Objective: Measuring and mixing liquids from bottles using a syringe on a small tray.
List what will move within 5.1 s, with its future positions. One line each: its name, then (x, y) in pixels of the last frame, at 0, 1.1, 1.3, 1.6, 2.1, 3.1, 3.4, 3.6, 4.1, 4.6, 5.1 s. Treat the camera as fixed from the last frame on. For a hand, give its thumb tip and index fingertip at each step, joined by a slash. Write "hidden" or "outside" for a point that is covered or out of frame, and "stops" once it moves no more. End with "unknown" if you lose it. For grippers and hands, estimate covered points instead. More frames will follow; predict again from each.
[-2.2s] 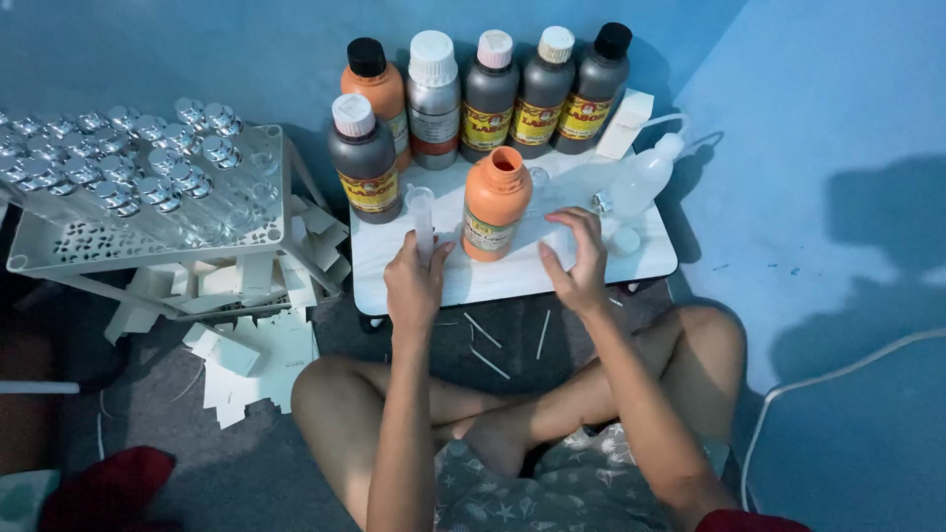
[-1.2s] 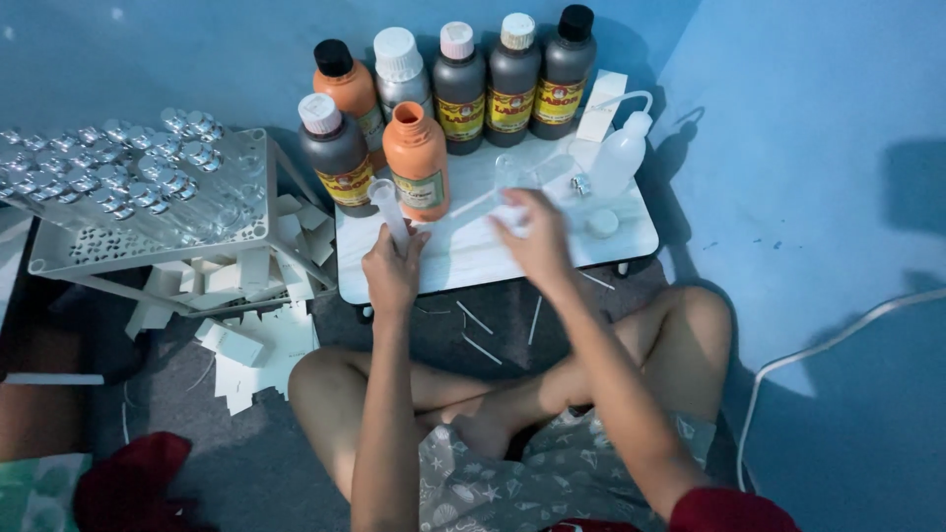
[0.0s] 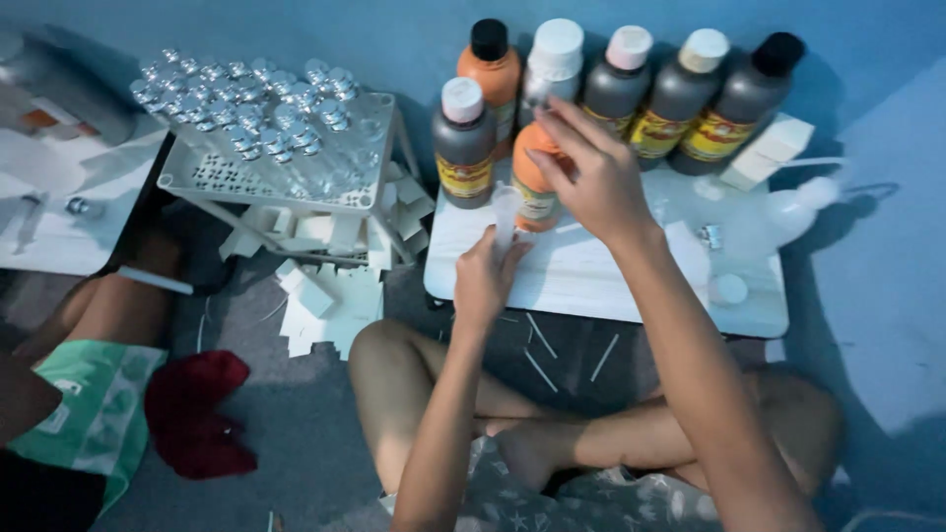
translucent plastic graduated cylinder: (504, 225) (506, 236) (510, 237) (510, 238) (510, 239) (553, 306) (608, 373) (675, 361) (739, 359) (734, 365) (765, 364)
small clear plastic funnel: (544, 121) (510, 203) (515, 204) (552, 176) (661, 175) (710, 192) stops
left hand: (526, 244)/(505, 248) (529, 258)/(515, 249) (536, 261)/(520, 251) (536, 262)/(522, 252) (535, 263)/(522, 251) (584, 343)/(573, 321) (607, 390)/(609, 362) (612, 406)/(598, 351) (526, 372)/(500, 373) (524, 365)/(501, 370) (521, 364)/(493, 373)
right hand: (537, 148)/(538, 112) (530, 225)/(526, 221) (527, 234)/(526, 224) (553, 202)/(553, 202) (659, 188)/(657, 185) (588, 375)/(608, 333) (606, 388)/(620, 368) (677, 370)/(698, 381) (733, 364)/(740, 335) (733, 380)/(749, 371) (759, 383)/(769, 348)

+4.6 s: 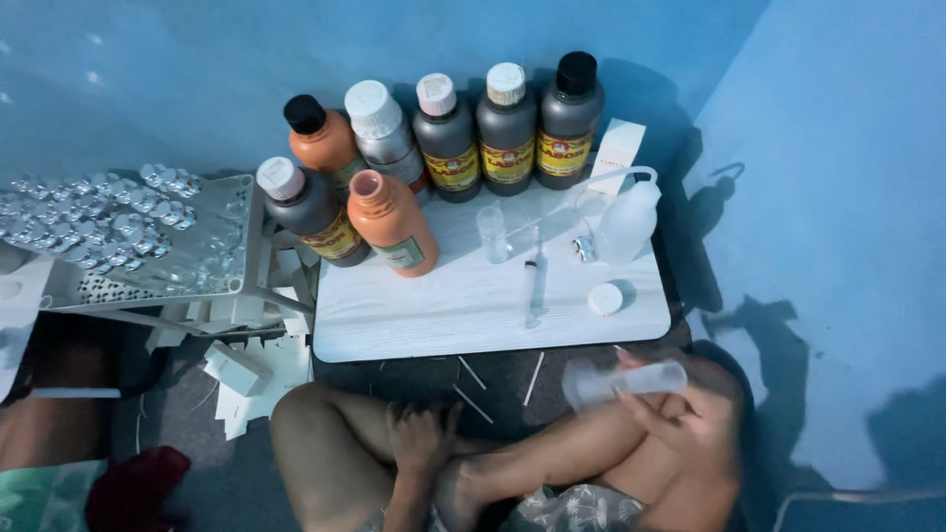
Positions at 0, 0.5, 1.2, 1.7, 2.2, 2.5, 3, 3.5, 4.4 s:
translucent plastic graduated cylinder: (625, 381) (652, 377) (594, 407) (577, 388) (608, 372) (610, 374) (622, 376) stops
right hand: (626, 398)/(640, 386) (650, 397)/(652, 359) (600, 425)/(596, 391) (579, 410)/(586, 372) (602, 383)/(637, 406) (604, 381)/(614, 367) (619, 391)/(649, 409) (623, 383)/(632, 373) (629, 397)/(638, 368)

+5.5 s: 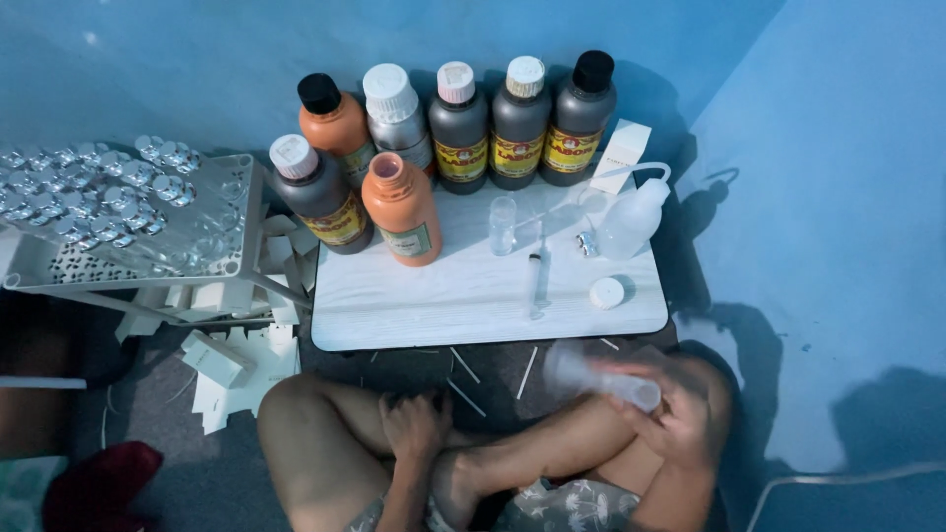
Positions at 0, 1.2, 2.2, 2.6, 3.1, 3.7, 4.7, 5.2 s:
translucent plastic graduated cylinder: (603, 381) (609, 405) (619, 372) (584, 419) (630, 416) (775, 453) (718, 414) (551, 317)
left hand: (448, 399)/(437, 405) (448, 400)/(424, 411) (450, 398)/(428, 408) (454, 394)/(436, 402) (451, 412)/(437, 417) (444, 423)/(431, 432) (460, 415)/(438, 420) (469, 409)/(444, 413)
right hand: (612, 399)/(613, 375) (616, 407)/(614, 384) (623, 390)/(631, 373) (600, 432)/(602, 408) (631, 431)/(649, 395) (803, 468)/(788, 404) (746, 433)/(726, 381) (538, 317)/(532, 301)

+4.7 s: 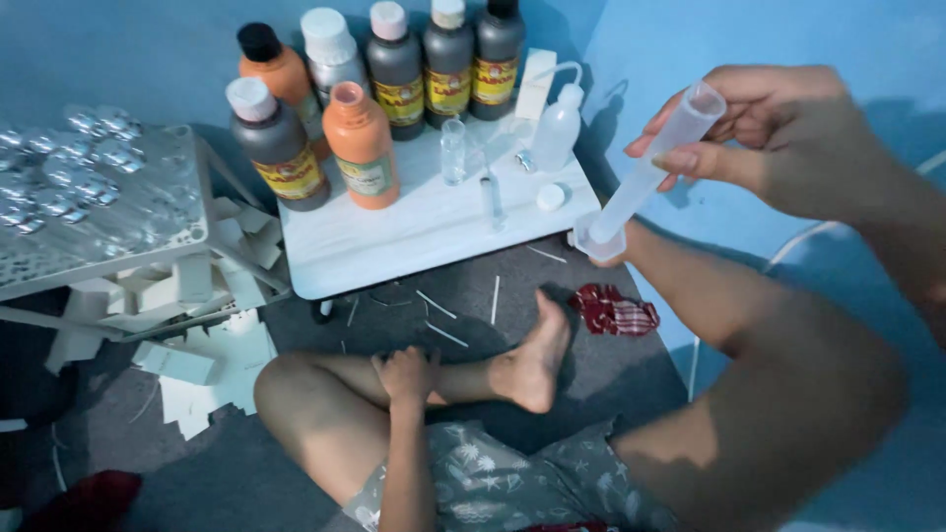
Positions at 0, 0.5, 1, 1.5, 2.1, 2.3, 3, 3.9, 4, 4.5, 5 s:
translucent plastic graduated cylinder: (647, 170) (514, 176) (525, 174) (538, 143) (554, 143) (553, 130) (570, 162) (569, 141) (557, 129) (558, 128) (568, 126)
left hand: (438, 351)/(418, 364) (444, 349)/(421, 360) (441, 330)/(430, 347) (442, 327)/(433, 343) (442, 327)/(429, 349) stops
right hand: (667, 171)/(648, 147) (505, 176)/(496, 171) (533, 182)/(513, 167) (559, 169)/(541, 134) (573, 152)/(558, 123) (569, 148)/(560, 121) (575, 155)/(566, 137) (574, 156)/(565, 127) (575, 154)/(566, 121) (574, 151)/(566, 121) (572, 144)/(567, 114)

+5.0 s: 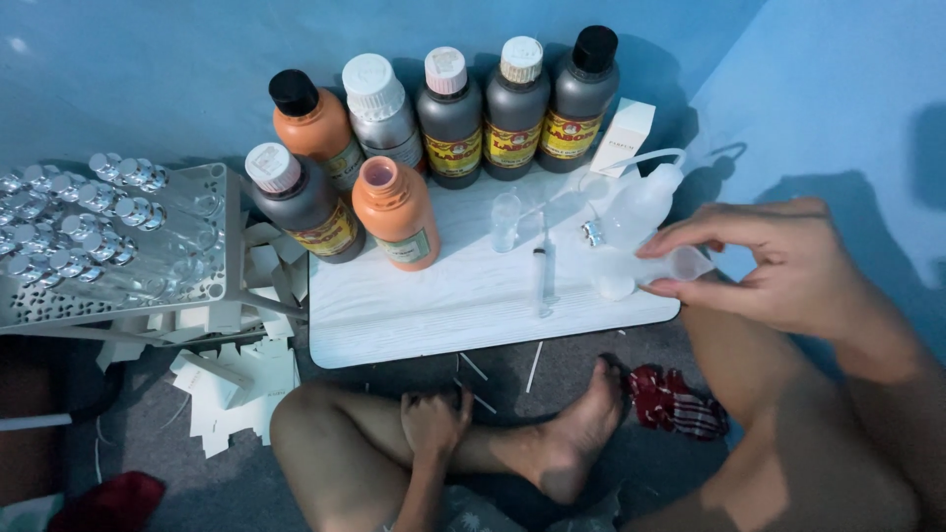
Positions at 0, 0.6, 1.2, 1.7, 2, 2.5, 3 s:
translucent plastic graduated cylinder: (650, 267) (643, 261) (647, 291) (647, 261) (644, 284) (648, 260) (653, 266)
right hand: (653, 292)/(652, 252) (658, 291)/(655, 245) (660, 292)/(660, 249) (660, 285)/(660, 238) (660, 283)/(667, 242) (662, 280)/(670, 235) (662, 298)/(670, 252)

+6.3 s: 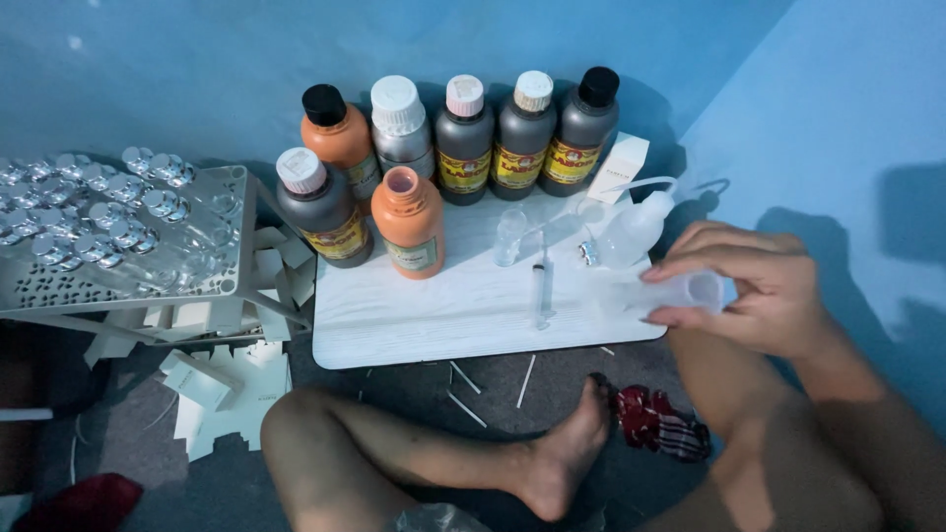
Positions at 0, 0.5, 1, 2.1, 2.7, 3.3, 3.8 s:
translucent plastic graduated cylinder: (661, 294) (646, 293) (640, 325) (654, 285) (658, 322) (653, 343) (643, 292)
right hand: (646, 323)/(650, 276) (641, 328)/(651, 280) (641, 366)/(640, 305) (648, 298)/(654, 268) (655, 314)/(653, 266) (650, 335)/(644, 289) (660, 303)/(646, 270)

